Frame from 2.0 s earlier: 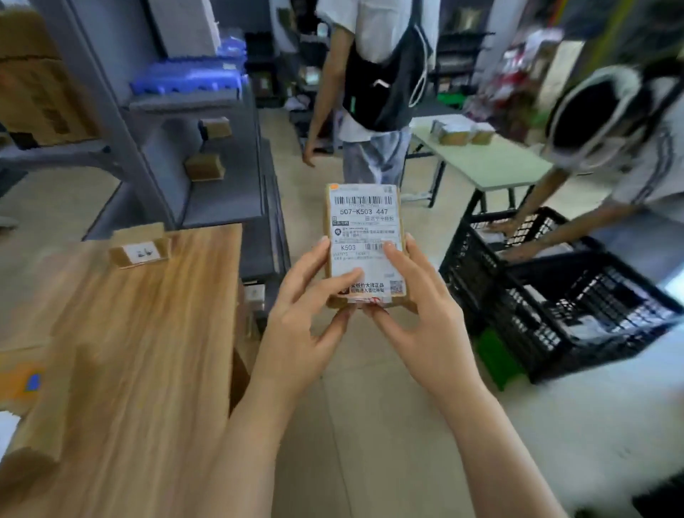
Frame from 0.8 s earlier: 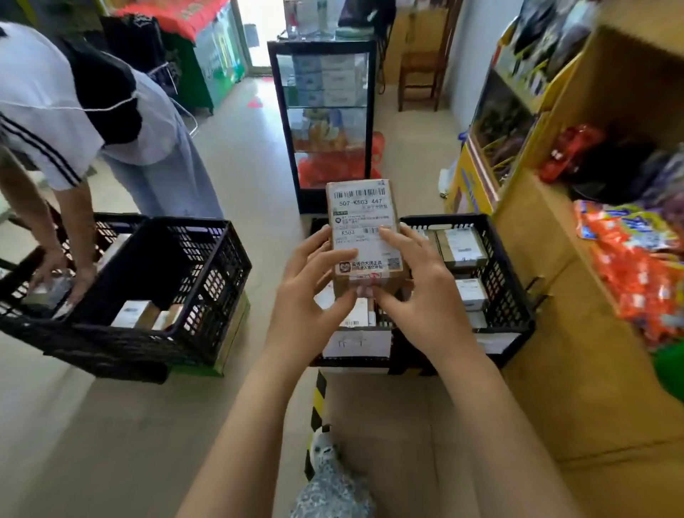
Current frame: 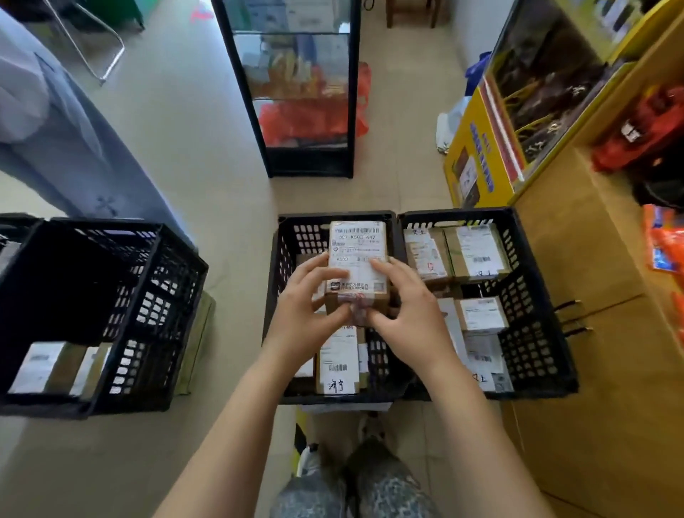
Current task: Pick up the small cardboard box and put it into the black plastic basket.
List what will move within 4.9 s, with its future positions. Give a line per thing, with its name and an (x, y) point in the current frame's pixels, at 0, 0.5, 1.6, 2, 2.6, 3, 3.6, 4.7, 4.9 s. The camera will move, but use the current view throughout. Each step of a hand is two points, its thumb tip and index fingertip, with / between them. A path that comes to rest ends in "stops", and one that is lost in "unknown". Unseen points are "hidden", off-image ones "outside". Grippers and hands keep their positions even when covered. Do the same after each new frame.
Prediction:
small cardboard box with shipping label: (357, 267) (345, 300) (338, 328) (369, 282) (492, 287) (507, 323) (506, 331) (490, 347) (490, 349)
left hand: (355, 305)/(352, 278) (345, 328)/(339, 302) (338, 359)/(330, 320) (363, 318)/(363, 278) (486, 314)/(484, 282) (503, 337)/(490, 318) (505, 347)/(477, 313) (480, 368)/(469, 341) (479, 368)/(468, 342)
right hand: (363, 306)/(370, 257) (354, 330)/(354, 297) (341, 355)/(350, 321) (369, 315)/(384, 278) (493, 320)/(504, 285) (510, 354)/(518, 323) (510, 361)/(512, 323) (512, 365)/(486, 330) (513, 366)/(487, 330)

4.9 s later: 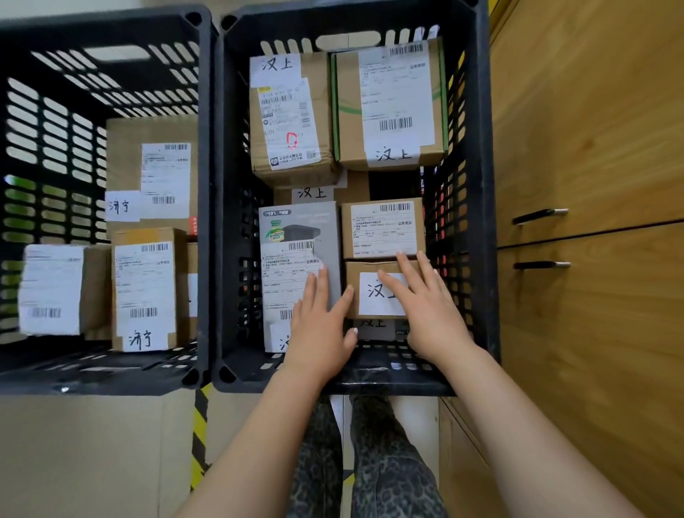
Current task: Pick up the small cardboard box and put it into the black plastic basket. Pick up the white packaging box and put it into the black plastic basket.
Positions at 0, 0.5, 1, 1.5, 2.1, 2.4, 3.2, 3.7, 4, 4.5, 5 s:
left hand: (354, 322)/(349, 277) (325, 323)/(322, 276) unknown
right hand: (416, 318)/(382, 259) (371, 312)/(349, 271) unknown

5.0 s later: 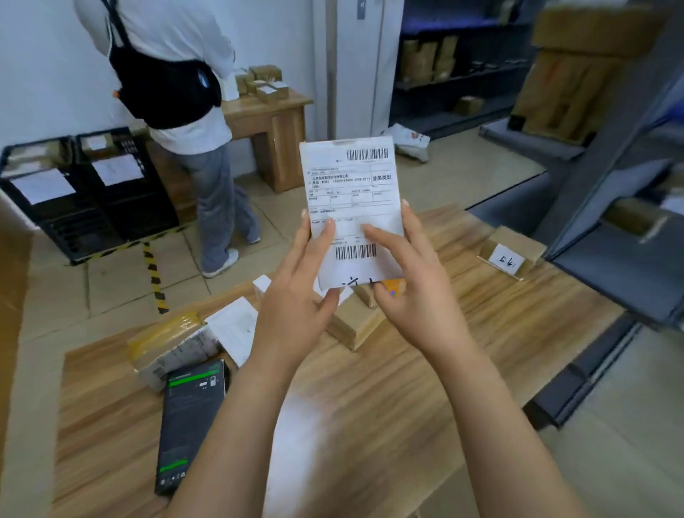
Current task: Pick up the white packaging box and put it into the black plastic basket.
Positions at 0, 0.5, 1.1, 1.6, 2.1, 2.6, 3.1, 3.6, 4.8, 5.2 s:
white packaging box with shipping label: (354, 213) outside hidden hidden hidden hidden hidden hidden hidden hidden
left hand: (336, 289)/(329, 220) (560, 345)/(633, 254) unknown
right hand: (377, 283)/(367, 227) (648, 368)/outside unknown

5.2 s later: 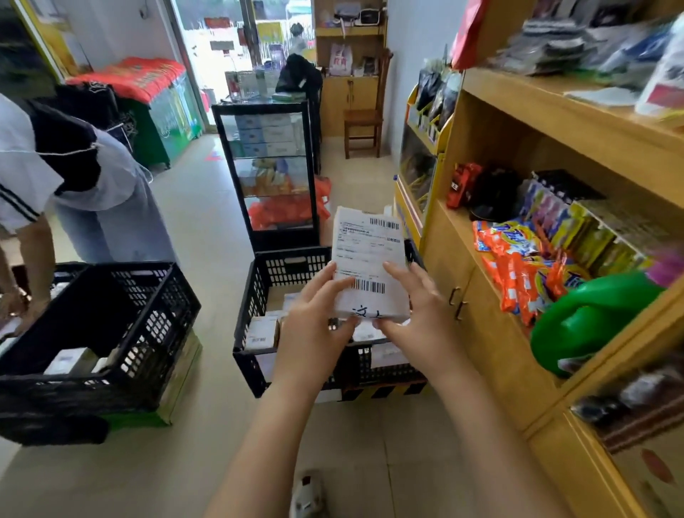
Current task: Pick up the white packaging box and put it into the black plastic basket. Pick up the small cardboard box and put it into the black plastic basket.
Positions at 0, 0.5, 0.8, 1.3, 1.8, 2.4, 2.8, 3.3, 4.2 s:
white packaging box with shipping label: (370, 265) (383, 193) (397, 213) (401, 271) (372, 263) (355, 264) (354, 264) (354, 264) hidden
left hand: (358, 320)/(355, 279) (370, 232)/(366, 196) (390, 242)/(386, 212) (396, 291)/(391, 270) (371, 279)/(366, 263) (356, 278)/(354, 262) (358, 276)/(355, 263) (351, 242)/(345, 232) outside
right hand: (374, 317)/(380, 263) (391, 228)/(395, 188) (407, 241)/(403, 212) (409, 288)/(404, 270) (379, 277)/(376, 264) (364, 277)/(360, 264) (366, 274)/(361, 263) (359, 237)/(353, 227) (8, 439)/outside

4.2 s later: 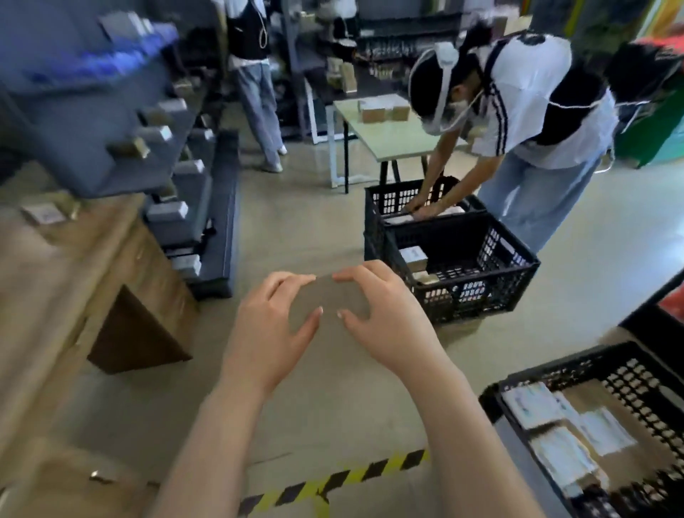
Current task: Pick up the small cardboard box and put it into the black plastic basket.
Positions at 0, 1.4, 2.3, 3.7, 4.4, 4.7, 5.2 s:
small cardboard box with white-labelled face: (50, 208) (50, 208) (50, 208) (12, 235) (13, 235) (11, 232) (18, 226)
left hand: (319, 308)/(310, 281) (18, 212)/outside (6, 185)/outside outside (10, 234)/outside (16, 222)/outside (5, 228)/outside
right hand: (342, 313)/(334, 278) (40, 209)/(13, 191) (28, 176)/(14, 164) (17, 220)/(12, 212) (9, 221)/(18, 215) (8, 216)/(21, 208) (14, 222)/(12, 211)

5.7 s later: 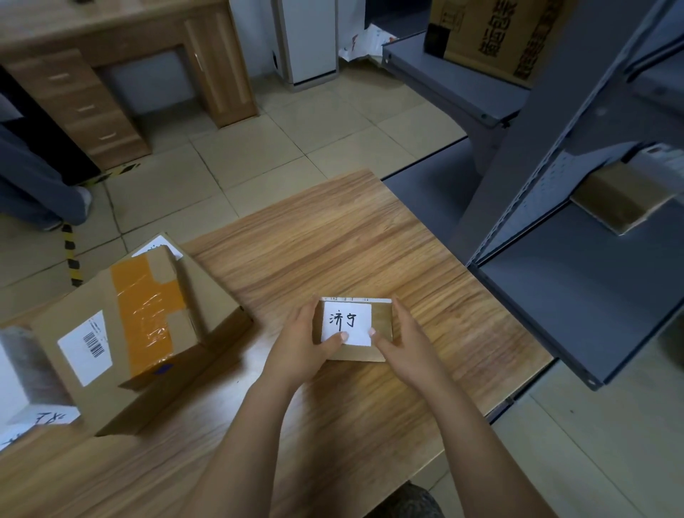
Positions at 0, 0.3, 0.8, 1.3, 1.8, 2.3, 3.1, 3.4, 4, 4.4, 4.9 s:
small cardboard box with white-labelled face: (356, 328) (344, 311) (320, 258) (317, 297) (326, 357) (323, 356) (272, 232) (286, 178) (334, 139) (386, 170) (446, 298)
left hand: (346, 332)/(320, 294) (327, 324)/(301, 284) (293, 297)/(274, 258) (291, 332)/(275, 296) (309, 385)/(300, 361) (342, 384)/(292, 339) (289, 308)/(216, 218) (300, 276)/(218, 155) (339, 253)/(277, 97) (385, 271)/(332, 142) (409, 388)/(403, 260)
right hand: (367, 329)/(394, 293) (364, 321)/(385, 272) (343, 299)/(373, 245) (336, 339)/(357, 284) (345, 389)/(353, 358) (346, 362)/(336, 329) (319, 299)/(304, 213) (329, 261)/(318, 145) (371, 233)/(383, 96) (410, 253)/(421, 145) (436, 396)/(479, 306)

